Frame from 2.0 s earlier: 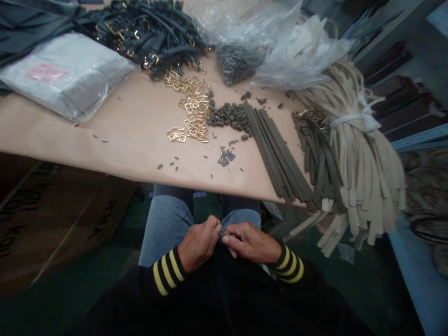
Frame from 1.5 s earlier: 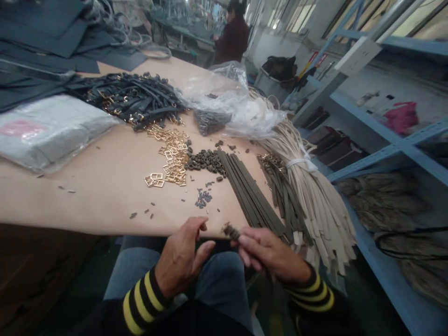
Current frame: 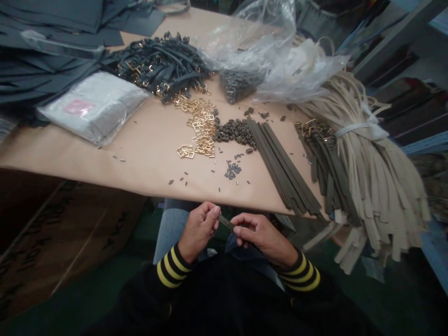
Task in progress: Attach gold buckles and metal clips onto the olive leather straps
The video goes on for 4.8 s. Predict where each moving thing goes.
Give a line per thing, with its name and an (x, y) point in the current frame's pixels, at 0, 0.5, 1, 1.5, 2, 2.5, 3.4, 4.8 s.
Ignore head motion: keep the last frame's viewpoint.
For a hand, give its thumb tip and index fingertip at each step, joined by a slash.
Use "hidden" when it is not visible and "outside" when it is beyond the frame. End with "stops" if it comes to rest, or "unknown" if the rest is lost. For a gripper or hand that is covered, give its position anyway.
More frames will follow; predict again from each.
olive leather strap: (230, 226) (227, 234) (229, 231) (228, 232) (227, 228) (225, 230) (252, 184) (250, 217)
left hand: (222, 207)/(218, 216) (223, 224)/(227, 225) (226, 229)/(225, 229) (225, 226)/(225, 232) (215, 215)/(217, 222) (218, 217)/(216, 221) (242, 161)/(244, 163) (241, 207)/(240, 204)
right hand: (232, 230)/(230, 227) (230, 234)/(228, 231) (230, 232)/(225, 232) (228, 232)/(224, 233) (229, 233)/(228, 232) (227, 235)/(226, 233) (251, 185)/(252, 190) (253, 223)/(255, 227)

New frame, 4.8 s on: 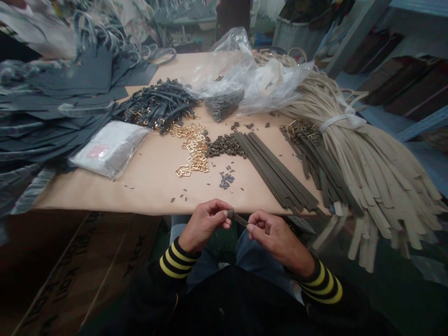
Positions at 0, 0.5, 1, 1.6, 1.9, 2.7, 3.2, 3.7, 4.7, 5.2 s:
olive leather strap: (242, 221) (240, 227) (235, 231) (242, 196) (241, 194) (253, 224) (251, 231) (240, 242) (249, 232) (252, 252)
gold buckle: hidden hidden hidden (185, 172) (183, 168) (237, 236) (239, 245) (232, 242) (238, 237) (240, 250)
small olive keeper loop: (230, 214) (236, 224) (234, 230) hidden hidden hidden hidden hidden hidden hidden
left hand: (232, 213)/(232, 211) (234, 220)/(232, 218) (231, 220)/(233, 225) (182, 174)/(184, 170) (182, 174)/(181, 176) (240, 230)/(236, 236) (245, 237)/(239, 244) (241, 238)/(235, 241) (237, 234)/(233, 242) (239, 241)/(236, 247)
right hand: (246, 227)/(248, 230) (242, 229)/(245, 232) (235, 227)/(241, 234) (243, 196)/(244, 200) (243, 196)/(244, 200) (243, 230)/(244, 236) (241, 236)/(248, 246) (237, 249)/(236, 245) (252, 233)/(253, 241) (254, 251)/(255, 256)

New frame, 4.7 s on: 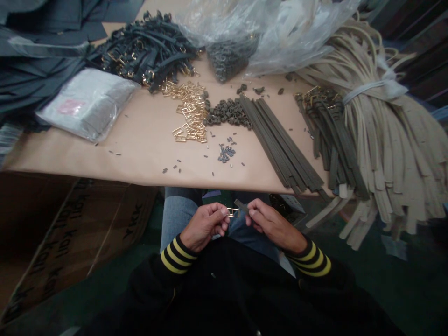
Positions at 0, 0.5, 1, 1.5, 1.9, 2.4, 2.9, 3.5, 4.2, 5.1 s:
olive leather strap: (245, 208) (246, 227) (244, 227) (238, 225) (236, 223) (234, 222) (240, 222) (238, 224) (241, 225) (241, 233)
gold buckle: (233, 213) (234, 225) (241, 227) (242, 228) (241, 227) (240, 226) (235, 221) (235, 224) (239, 224) (232, 235)
left hand: (233, 209)/(227, 217) (234, 217)/(230, 222) (239, 224)/(236, 227) (240, 225)/(235, 221) (230, 215)/(228, 218) (236, 222)/(232, 222) (233, 221)/(231, 222) (233, 222)/(233, 223) (232, 225)/(244, 221) (230, 235)/(228, 236)
right hand: (248, 209)/(248, 217) (249, 227)/(249, 231) (244, 227)/(246, 229) (241, 227)/(240, 229) (240, 227)/(240, 229) (238, 225)/(239, 226) (235, 224)/(235, 230) (236, 223)/(233, 231) (238, 224)/(245, 237) (233, 235)/(234, 242)

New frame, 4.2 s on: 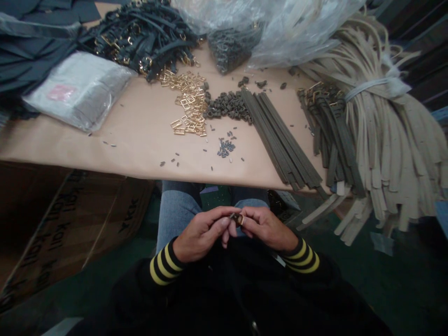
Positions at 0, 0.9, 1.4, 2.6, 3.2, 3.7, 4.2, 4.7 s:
olive leather strap: (239, 220) (239, 228) (240, 229) (239, 231) (240, 228) (239, 225) (228, 218) (235, 181)
gold buckle: (238, 219) (230, 230) (231, 231) (228, 228) (224, 223) (221, 223) (215, 215) (210, 194)
left hand: (231, 219)/(243, 216) (228, 229)/(226, 231) (233, 231)/(223, 229) (232, 233)/(228, 222) (234, 228)/(224, 219) (233, 224)/(220, 218) (223, 215)/(221, 221) (215, 189)/(215, 200)
right hand: (237, 219)/(243, 232) (231, 230)/(232, 236) (234, 235)/(232, 238) (232, 238)/(228, 239) (231, 232)/(231, 234) (230, 226)/(232, 229) (229, 220)/(224, 223) (238, 144)/(236, 146)

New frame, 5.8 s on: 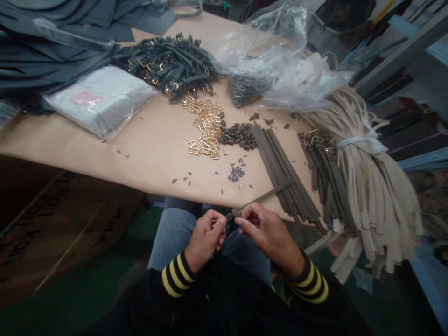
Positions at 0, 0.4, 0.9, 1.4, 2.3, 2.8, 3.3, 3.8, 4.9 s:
olive leather strap: (258, 200) (257, 201) (259, 203) (257, 201) (260, 200) (259, 225) (243, 235) (241, 238) (243, 240)
gold buckle: (223, 220) (226, 225) (228, 231) hidden hidden (229, 229) (227, 235) hidden (219, 236)
small olive keeper loop: (236, 214) (236, 218) (234, 226) (230, 225) (232, 224) (234, 227) (235, 235) hidden hidden
left hand: (227, 218)/(222, 225) (230, 223)/(226, 230) (229, 224)/(226, 235) (226, 223)/(225, 233) (226, 223)/(226, 228) (228, 221)/(230, 225) (231, 240)/(236, 234) (229, 238)/(231, 239) (230, 237)/(227, 238)
right hand: (236, 219)/(242, 222) (238, 224)/(239, 230) (237, 230)/(239, 235) (233, 229)/(230, 224) (239, 229)/(234, 228) (243, 227)/(239, 229) (241, 236)/(241, 237) (240, 241)/(240, 243) (237, 248)/(230, 221)

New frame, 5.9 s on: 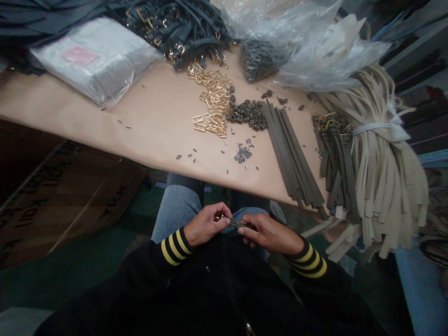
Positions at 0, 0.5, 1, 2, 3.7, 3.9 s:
olive leather strap: (243, 226) (238, 226) (237, 217) hidden hidden hidden
gold buckle: (221, 217) (223, 220) hidden hidden hidden (241, 231)
left hand: (232, 221)/(230, 220) (228, 223)/(230, 224) (230, 212)/(231, 220) unknown
right hand: (238, 229)/(245, 237) (238, 227)/(242, 235) (236, 220)/(242, 234) unknown

